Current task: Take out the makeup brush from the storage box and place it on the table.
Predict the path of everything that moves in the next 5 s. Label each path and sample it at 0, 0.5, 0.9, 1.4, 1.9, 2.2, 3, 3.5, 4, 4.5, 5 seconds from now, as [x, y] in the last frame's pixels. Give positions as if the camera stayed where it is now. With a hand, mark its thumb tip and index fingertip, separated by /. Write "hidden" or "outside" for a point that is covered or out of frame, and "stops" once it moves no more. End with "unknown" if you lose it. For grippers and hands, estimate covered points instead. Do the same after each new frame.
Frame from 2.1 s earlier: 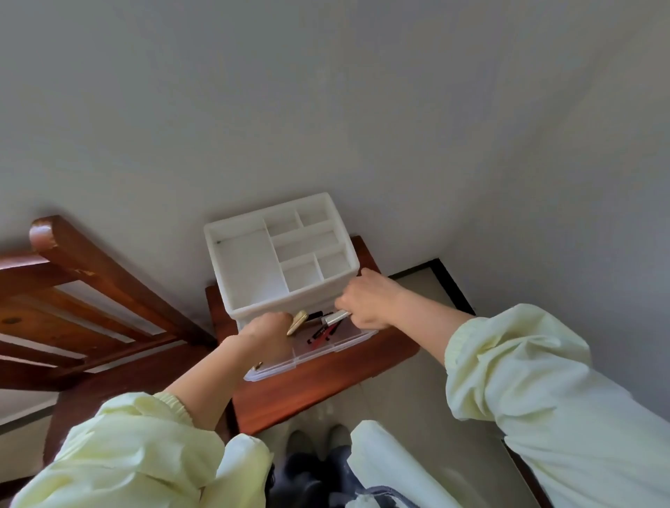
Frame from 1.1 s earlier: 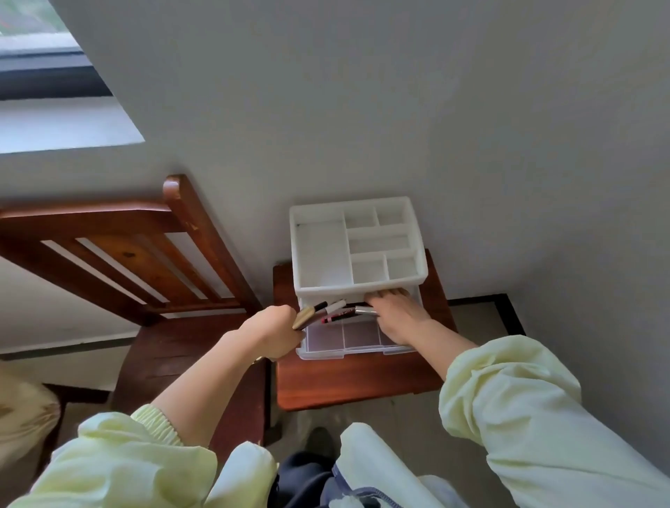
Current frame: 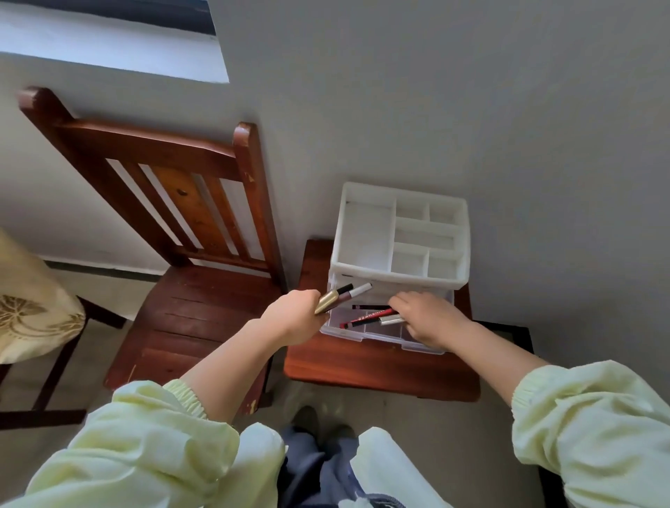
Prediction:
clear plastic upper drawer: [383, 323] [388, 319] [395, 317] [394, 297] [394, 287] [394, 287] hidden hidden hidden hidden hidden
gold makeup pen: [323, 304] [307, 315] [326, 322] [342, 298] [342, 282] [370, 263] outside hidden hidden hidden hidden
bunch of black and brown makeup pencils: [341, 296] [318, 308] [338, 311] [355, 282] [357, 268] [383, 260] outside hidden hidden hidden hidden
bunch of red and black makeup pencils: [371, 315] [386, 333] [394, 339] [401, 307] [406, 290] [477, 292] outside hidden hidden hidden hidden
silver makeup pen: [393, 319] [410, 349] [418, 355] [419, 316] [426, 302] [491, 315] outside hidden hidden hidden hidden
left hand: [326, 310]/[315, 314] [334, 315]/[322, 332] [350, 323]/[339, 338] [360, 299]/[349, 312] [355, 284]/[346, 296] [396, 270]/[387, 278] outside unknown
right hand: [406, 313]/[395, 308] [421, 348]/[425, 347] [432, 356]/[429, 355] [438, 316]/[429, 310] [440, 308]/[432, 309] [470, 313]/[462, 340] outside unknown

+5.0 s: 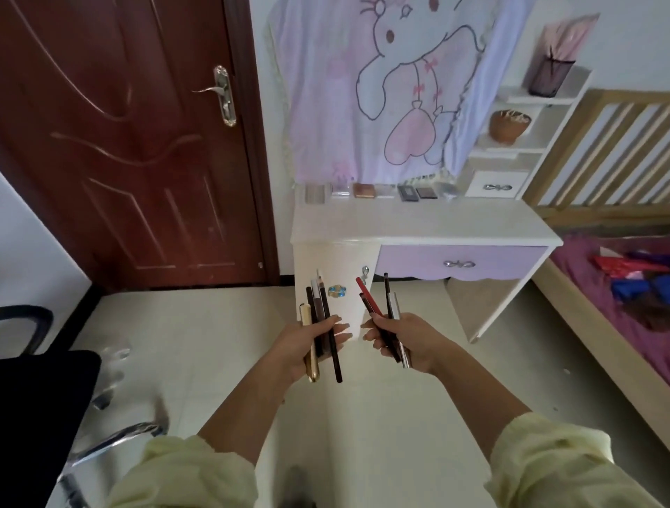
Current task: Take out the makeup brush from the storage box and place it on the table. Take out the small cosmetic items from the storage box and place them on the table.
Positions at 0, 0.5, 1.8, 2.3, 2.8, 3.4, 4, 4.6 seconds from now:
gold makeup pen: [309, 342] [308, 218] [333, 188] [342, 186] [337, 183] [326, 180] stops
bunch of black and brown makeup pencils: [323, 323] [318, 229] [338, 208] [344, 210] stops
bunch of red and black makeup pencils: [377, 315] [360, 236] [352, 206] [368, 209] [373, 211] stops
silver makeup pen: [398, 323] [368, 228] [355, 193] [369, 198] [380, 201] [395, 205] [392, 203] [384, 206]
left hand: [337, 321]/[341, 323] [329, 224]/[328, 229] [341, 204]/[341, 211] [350, 206]/[342, 213] [341, 204]/[331, 217] [321, 207]/[314, 207] stops
right hand: [373, 318]/[363, 330] [357, 233]/[351, 244] [352, 207]/[357, 213] [366, 208]/[375, 213] [376, 208]/[387, 215] [392, 207]/[399, 210] [390, 207]/[399, 208] [383, 211]/[389, 212]

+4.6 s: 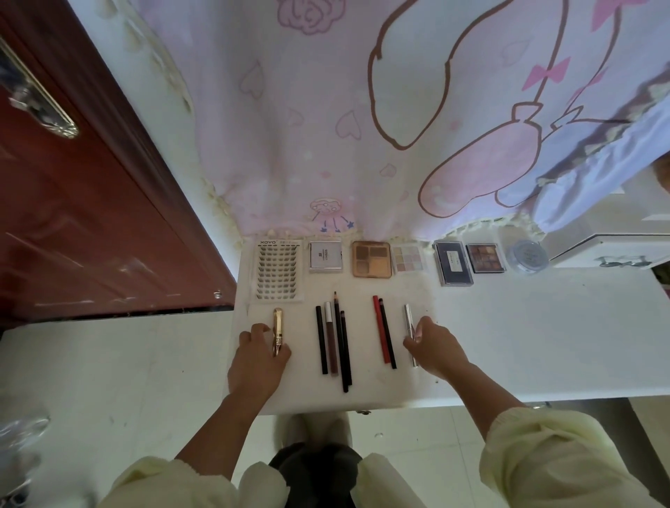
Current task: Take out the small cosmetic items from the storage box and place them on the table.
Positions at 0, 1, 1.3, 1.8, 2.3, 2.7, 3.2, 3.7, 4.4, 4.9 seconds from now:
gold makeup pen: [277, 332] [334, 495] hidden hidden hidden hidden hidden hidden hidden hidden
silver makeup pen: [410, 332] [505, 475] hidden hidden hidden hidden hidden hidden hidden hidden
left hand: [287, 342]/[267, 328] outside unknown
right hand: [408, 336]/[418, 336] outside unknown

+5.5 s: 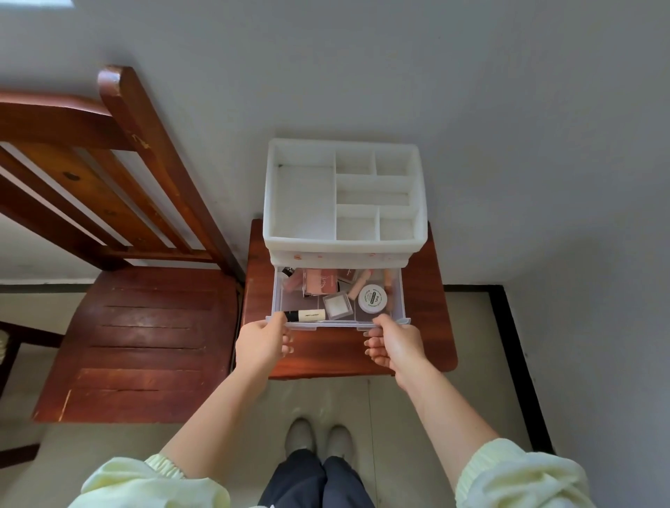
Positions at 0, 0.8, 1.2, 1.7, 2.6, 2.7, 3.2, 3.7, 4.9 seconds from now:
beige concealer tube with black cap: [305, 315] [316, 311] [316, 298] [328, 296] [303, 295] [299, 295] [296, 272] [439, 340] hidden
pink rectangular compact: [320, 282] [320, 282] [320, 282] [323, 280] [307, 278] [305, 279] [321, 274] [477, 374] hidden
round white cosmetic jar: [372, 299] [372, 282] [372, 275] [343, 283] [329, 284] [327, 287] [398, 287] outside hidden
small clear square case: [337, 306] [337, 306] [337, 306] hidden hidden hidden [375, 287] [572, 450] hidden
left hand: [281, 320]/[286, 333] [295, 300]/[302, 289] [305, 301]/[300, 301] [306, 291]/[326, 263] [299, 304]/[305, 281] [300, 303]/[306, 280] [318, 257]/[314, 286] [478, 353]/[465, 365] unknown
right hand: [375, 322]/[364, 336] [383, 303]/[369, 283] [369, 296]/[374, 294] [327, 303]/[347, 299] [331, 294]/[343, 286] [332, 299]/[341, 290] [365, 277]/[386, 290] [563, 409]/[541, 431] unknown

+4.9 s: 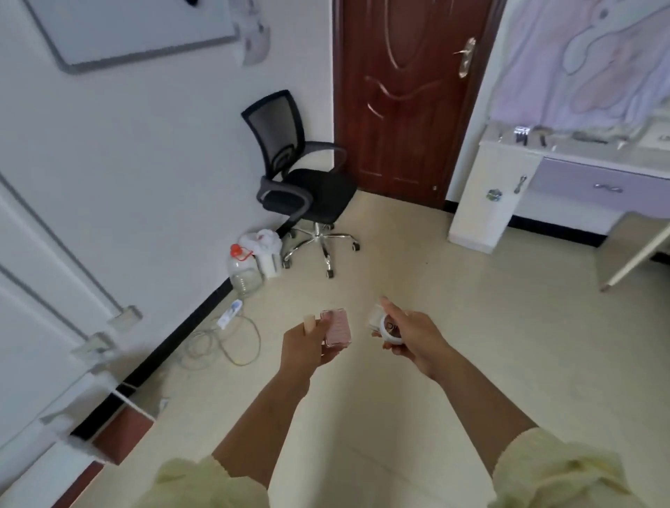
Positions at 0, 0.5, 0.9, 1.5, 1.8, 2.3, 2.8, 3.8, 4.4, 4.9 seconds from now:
beige concealer tube with black cap: [310, 324] [446, 200] [510, 161] [565, 128] [578, 120] [589, 134] [587, 139] [578, 141] hidden hidden
pink rectangular compact: [336, 328] [464, 207] [526, 167] [579, 132] [589, 125] [599, 138] [596, 142] stops
round white cosmetic jar: [393, 328] [503, 214] [559, 175] [609, 138] [615, 129] [630, 136] [615, 144] [619, 147] [621, 145] hidden
small clear square case: [378, 317] [495, 207] [550, 170] [602, 135] [609, 126] [625, 136] [610, 145] stops
left hand: [331, 316]/[332, 329] [464, 197]/[463, 207] [527, 158]/[524, 167] [581, 123]/[577, 132] [592, 120]/[588, 126] [599, 133]/[596, 138] [595, 138]/[594, 141] [582, 139]/[574, 141] [584, 139]/[579, 138] [594, 150]/[590, 144]
right hand: [380, 298]/[374, 325] [499, 194]/[489, 213] [556, 158]/[548, 173] [608, 126]/[599, 140] [613, 119]/[611, 131] [626, 128]/[627, 136] [608, 139]/[613, 145] [618, 144]/[621, 145] [616, 144]/[616, 143] [606, 147]/[608, 145]

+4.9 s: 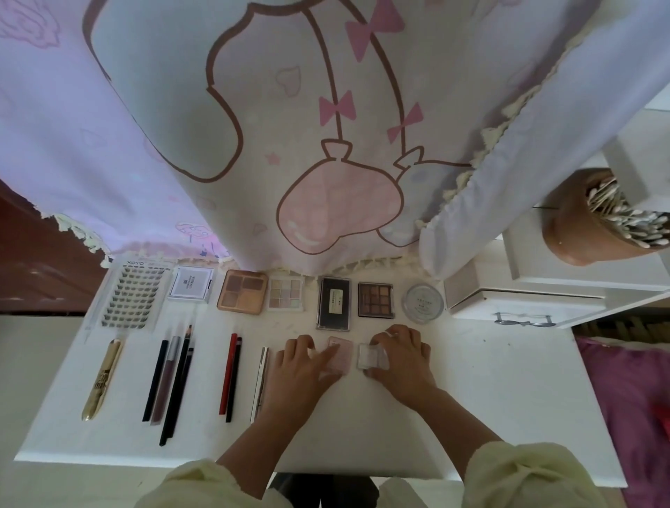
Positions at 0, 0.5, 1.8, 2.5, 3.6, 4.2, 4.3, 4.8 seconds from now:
left hand: [337, 385]/[330, 351] [322, 383]/[318, 353] unknown

